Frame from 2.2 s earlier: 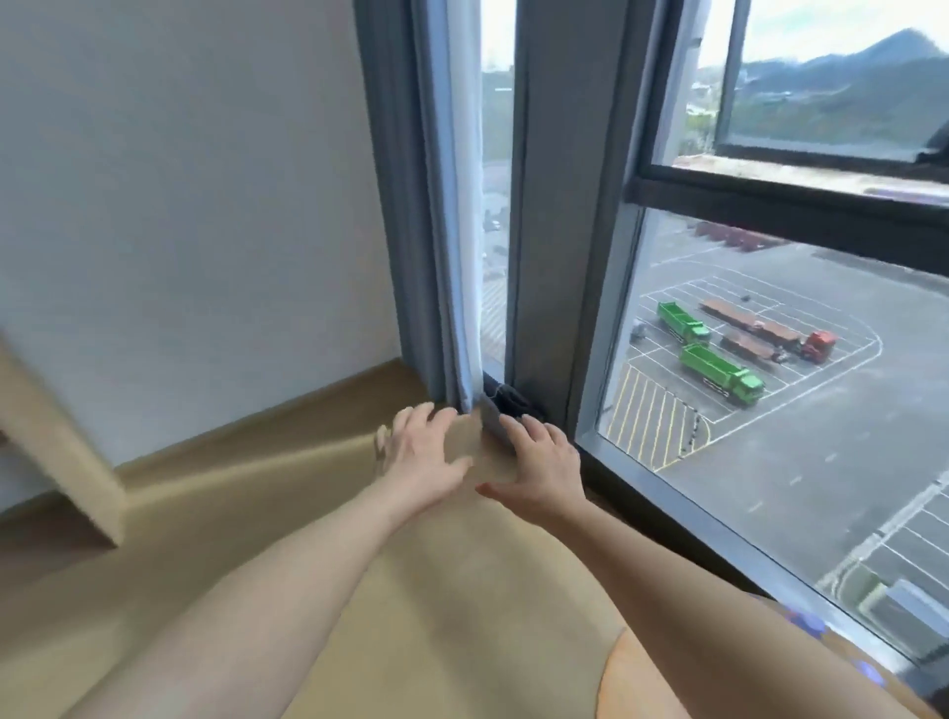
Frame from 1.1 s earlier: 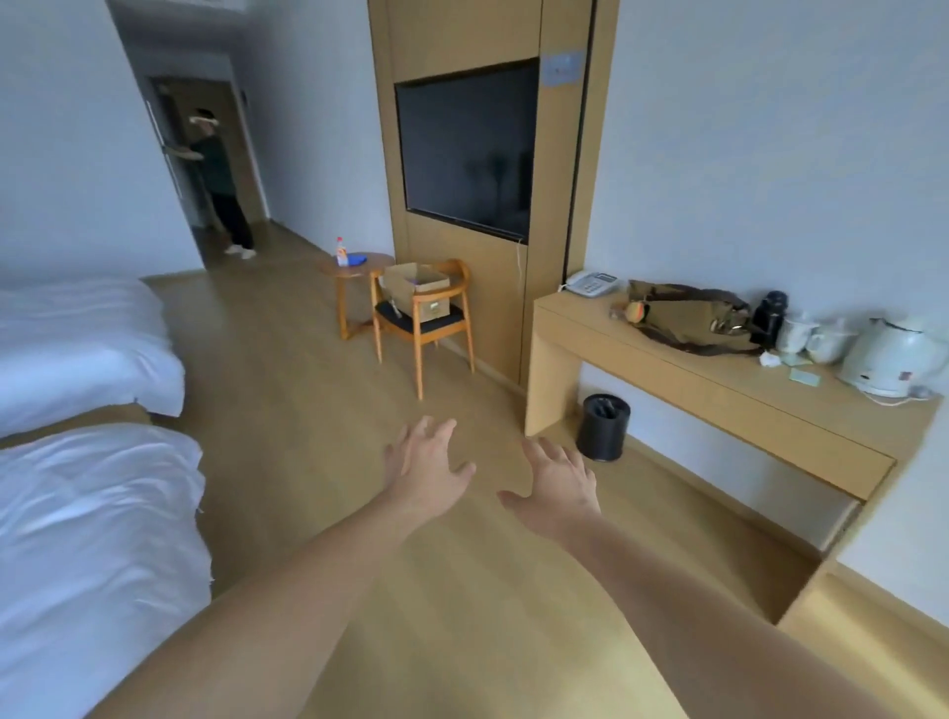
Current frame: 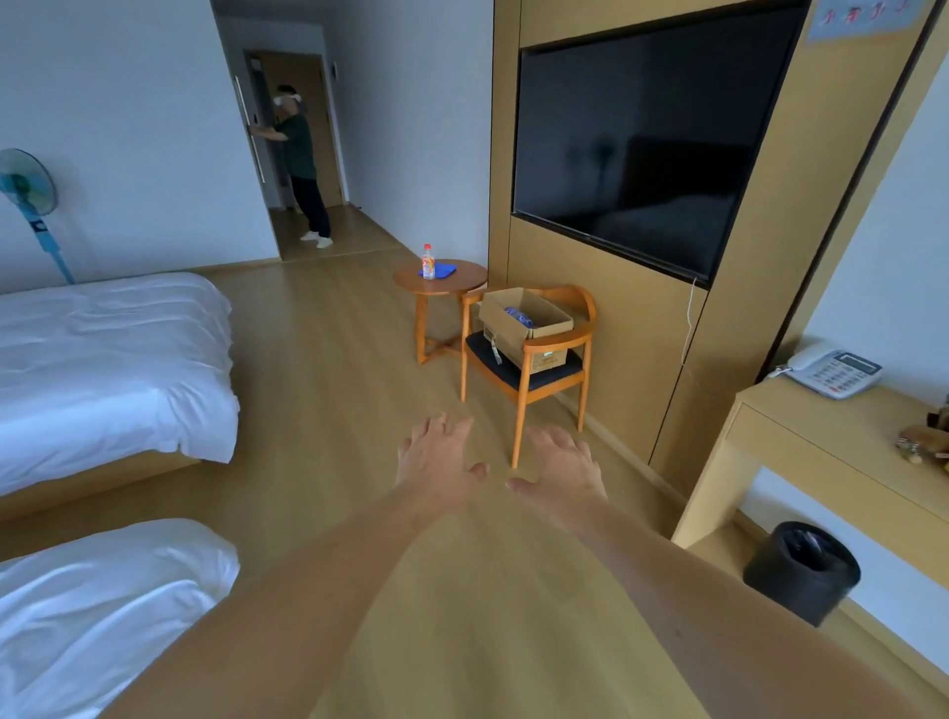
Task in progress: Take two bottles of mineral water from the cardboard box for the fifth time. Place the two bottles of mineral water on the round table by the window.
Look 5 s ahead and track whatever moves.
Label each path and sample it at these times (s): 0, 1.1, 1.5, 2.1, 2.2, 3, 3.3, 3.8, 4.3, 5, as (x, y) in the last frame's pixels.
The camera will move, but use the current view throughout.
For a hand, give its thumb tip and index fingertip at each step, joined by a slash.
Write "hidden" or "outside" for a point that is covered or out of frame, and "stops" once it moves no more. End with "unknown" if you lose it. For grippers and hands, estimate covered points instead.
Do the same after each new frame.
clear water bottle with blue cap: hidden (517, 322) (517, 322) (517, 322) (517, 322) (517, 322) (518, 322) (528, 308) (571, 270) (571, 248)
clear water bottle with blue cap: hidden (539, 334) (539, 334) (539, 334) (539, 334) (539, 334) (538, 341) (541, 323) (564, 282) (554, 278)
left hand: (484, 462)/(465, 415) (482, 295)/(480, 277) (483, 278)/(483, 268) (505, 284)/(507, 278) (508, 287)/(509, 281) (513, 315)/(529, 313) (509, 323)/(527, 321) (520, 308)/(535, 305) (565, 272)/(577, 266) (560, 248)/(586, 247)
right hand: (510, 479)/(529, 425) (489, 304)/(502, 288) (489, 288)/(504, 276) (508, 289)/(520, 290) (512, 294)/(523, 292) (527, 329)/(542, 329) (528, 339)/(541, 335) (528, 317)/(546, 323) (566, 271)/(575, 279) (563, 253)/(568, 264)

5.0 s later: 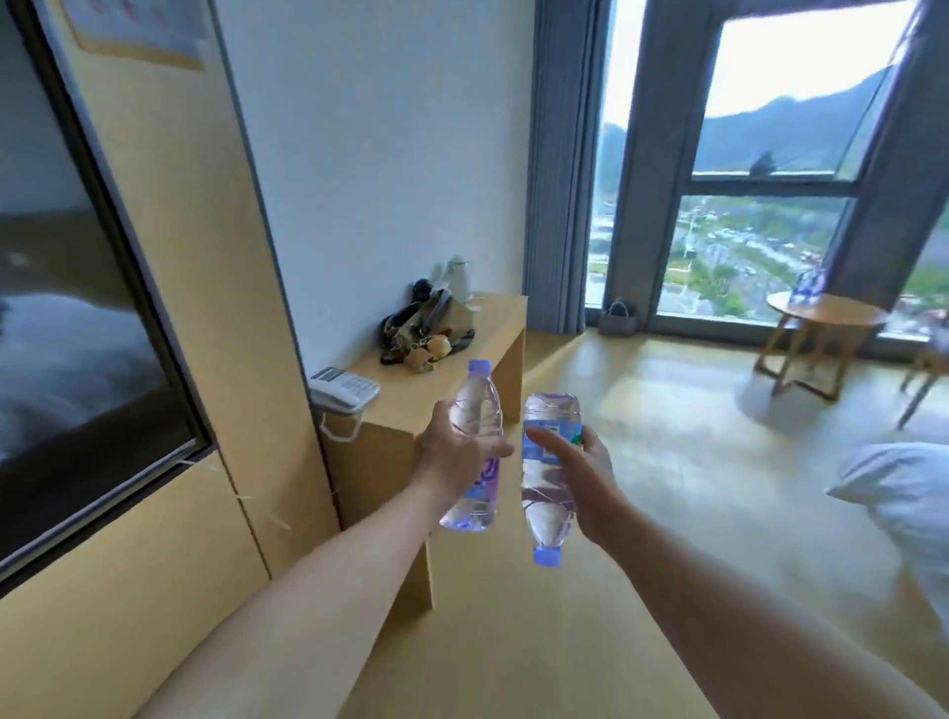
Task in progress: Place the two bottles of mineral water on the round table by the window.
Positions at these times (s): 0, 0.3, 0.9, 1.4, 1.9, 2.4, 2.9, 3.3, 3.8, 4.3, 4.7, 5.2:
clear water bottle with blue cap: (473, 449) (659, 410) (799, 337) (841, 319) (872, 291) (848, 265) (844, 250) (854, 237) (848, 239) (847, 239) (851, 251) (845, 275)
clear water bottle with blue cap: (550, 474) (725, 451) (857, 365) (892, 341) (917, 313) (886, 281) (872, 268) (882, 253) (872, 253) (868, 253) (868, 262) (862, 286)
left hand: (516, 444)/(477, 417) (699, 408)/(656, 385) (836, 334)/(799, 317) (871, 315)/(840, 302) (899, 287)/(869, 280) (871, 262)/(848, 258) (864, 243)/(845, 245) (873, 231)/(853, 233) (863, 234)/(852, 235) (859, 229)/(851, 237) (861, 248)/(852, 249) (850, 273)/(844, 274)
right hand: (527, 438)/(542, 433) (712, 406)/(722, 408) (851, 321)/(865, 330) (891, 305)/(897, 316) (914, 283)/(918, 293) (883, 258)/(887, 269) (868, 250)/(871, 258) (877, 237)/(880, 245) (870, 237)/(871, 246) (865, 239)/(866, 248) (861, 256)/(865, 260) (857, 279)/(865, 285)

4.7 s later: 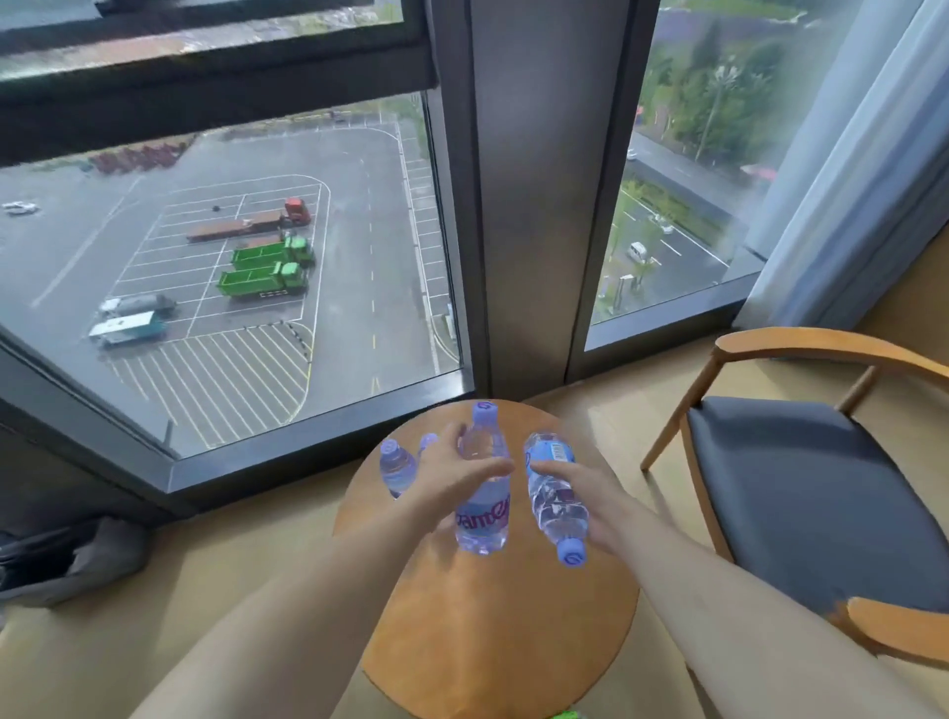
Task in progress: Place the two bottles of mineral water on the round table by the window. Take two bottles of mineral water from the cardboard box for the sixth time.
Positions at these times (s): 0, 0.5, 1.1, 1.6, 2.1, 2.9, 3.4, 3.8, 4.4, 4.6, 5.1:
clear water bottle with blue cap: (482, 482) (499, 461) (496, 461) (485, 461) (478, 461) (474, 467) (474, 467) hidden hidden hidden hidden
clear water bottle with blue cap: (556, 494) (555, 474) (526, 462) (516, 458) (507, 458) (511, 465) (511, 465) hidden hidden hidden hidden
left hand: (514, 464)/(484, 450) (512, 467)/(496, 456) (497, 471)/(498, 447) (476, 459)/(488, 438) (466, 459)/(480, 436) (422, 383)/(418, 345) (179, 461)/(116, 410) unknown
right hand: (524, 478)/(543, 487) (537, 478)/(559, 455) (510, 437)/(524, 439) (506, 444)/(515, 435) (496, 443)/(507, 432) (454, 380)/(463, 341) (227, 453)/(190, 387) unknown

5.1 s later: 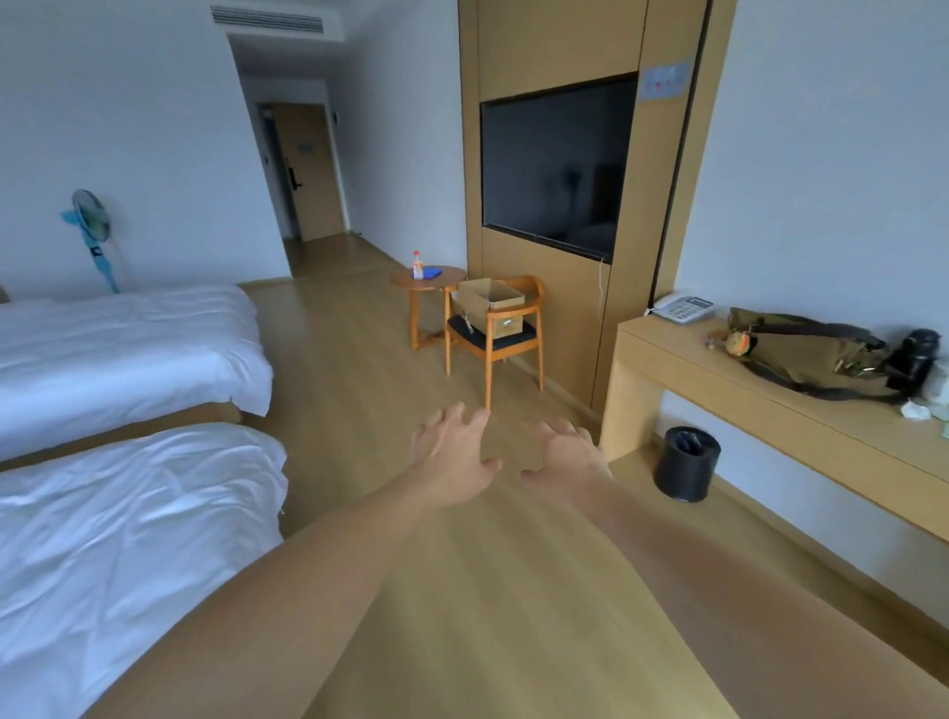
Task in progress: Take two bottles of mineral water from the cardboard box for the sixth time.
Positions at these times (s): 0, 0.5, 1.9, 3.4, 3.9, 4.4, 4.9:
left hand: (501, 457)/(484, 407) (441, 361)/(431, 332) (435, 268)/(433, 259) (480, 283)/(483, 282) (478, 305)/(489, 305) stops
right hand: (521, 474)/(526, 417) (461, 375)/(462, 345) (440, 274)/(444, 263) (481, 288)/(488, 293) (486, 310)/(495, 317) (493, 323)/(502, 322) (496, 324)/(503, 322)

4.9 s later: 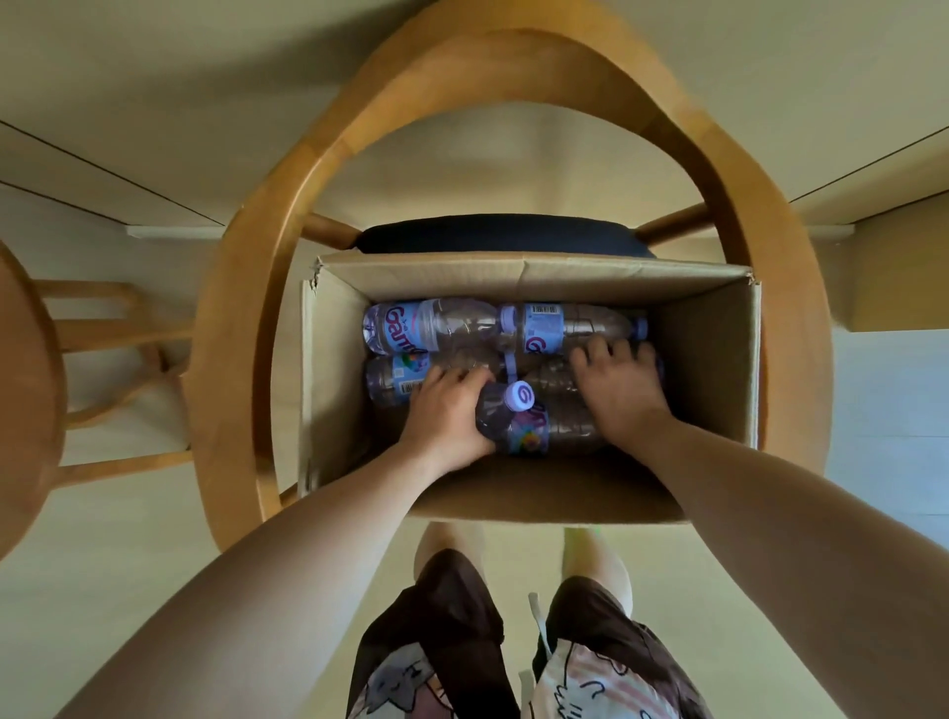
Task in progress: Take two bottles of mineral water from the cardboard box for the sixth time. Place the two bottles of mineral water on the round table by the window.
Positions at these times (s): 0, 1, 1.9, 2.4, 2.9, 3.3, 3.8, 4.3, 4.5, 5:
clear water bottle with blue cap: (477, 412) (523, 400) hidden hidden hidden hidden hidden hidden hidden hidden
clear water bottle with blue cap: (593, 374) (639, 395) hidden hidden hidden hidden hidden hidden hidden hidden
left hand: (498, 443)/(487, 390) (585, 384)/(561, 304) unknown
right hand: (600, 404)/(586, 356) (607, 428)/(626, 389) unknown

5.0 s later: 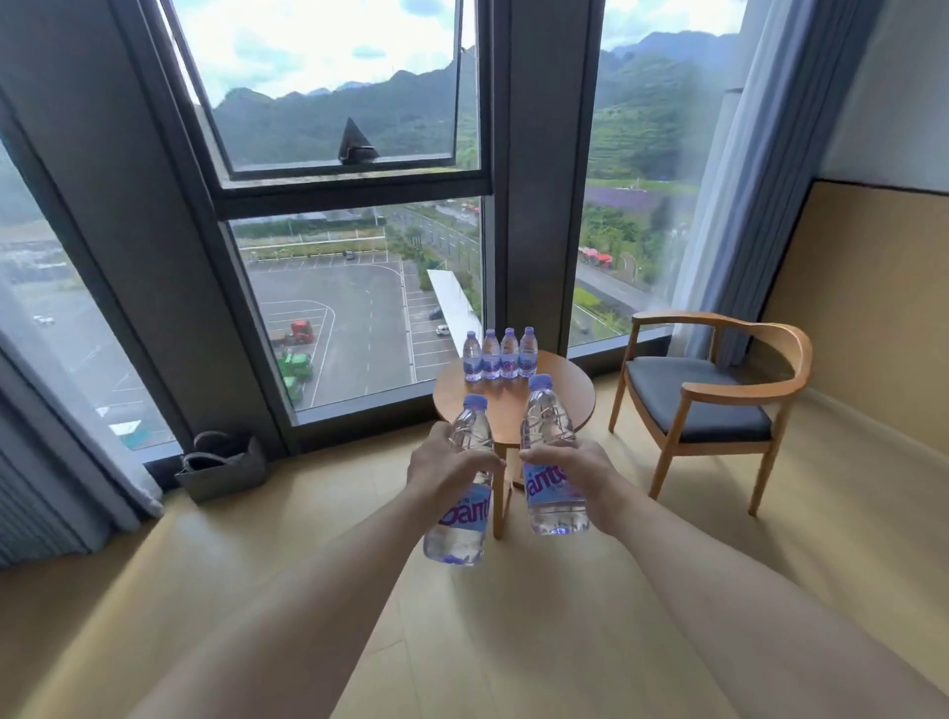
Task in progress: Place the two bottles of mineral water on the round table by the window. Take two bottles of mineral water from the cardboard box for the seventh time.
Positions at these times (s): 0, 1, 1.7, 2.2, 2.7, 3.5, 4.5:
clear water bottle with blue cap: (463, 483) (453, 331) (478, 339) (479, 359) (484, 354) (484, 353) hidden
clear water bottle with blue cap: (552, 458) (499, 330) (509, 351) (503, 356) (502, 355) (503, 358) hidden
left hand: (505, 462)/(471, 437) (473, 311)/(461, 310) (488, 342)/(479, 333) (485, 362)/(482, 355) (486, 358)/(484, 347) (485, 357)/(481, 345) (396, 282)/(371, 273)
right hand: (518, 461)/(531, 450) (483, 321)/(499, 323) (501, 356)/(506, 350) (504, 364)/(502, 352) (502, 363)/(501, 350) (497, 365)/(509, 353) (406, 298)/(394, 270)

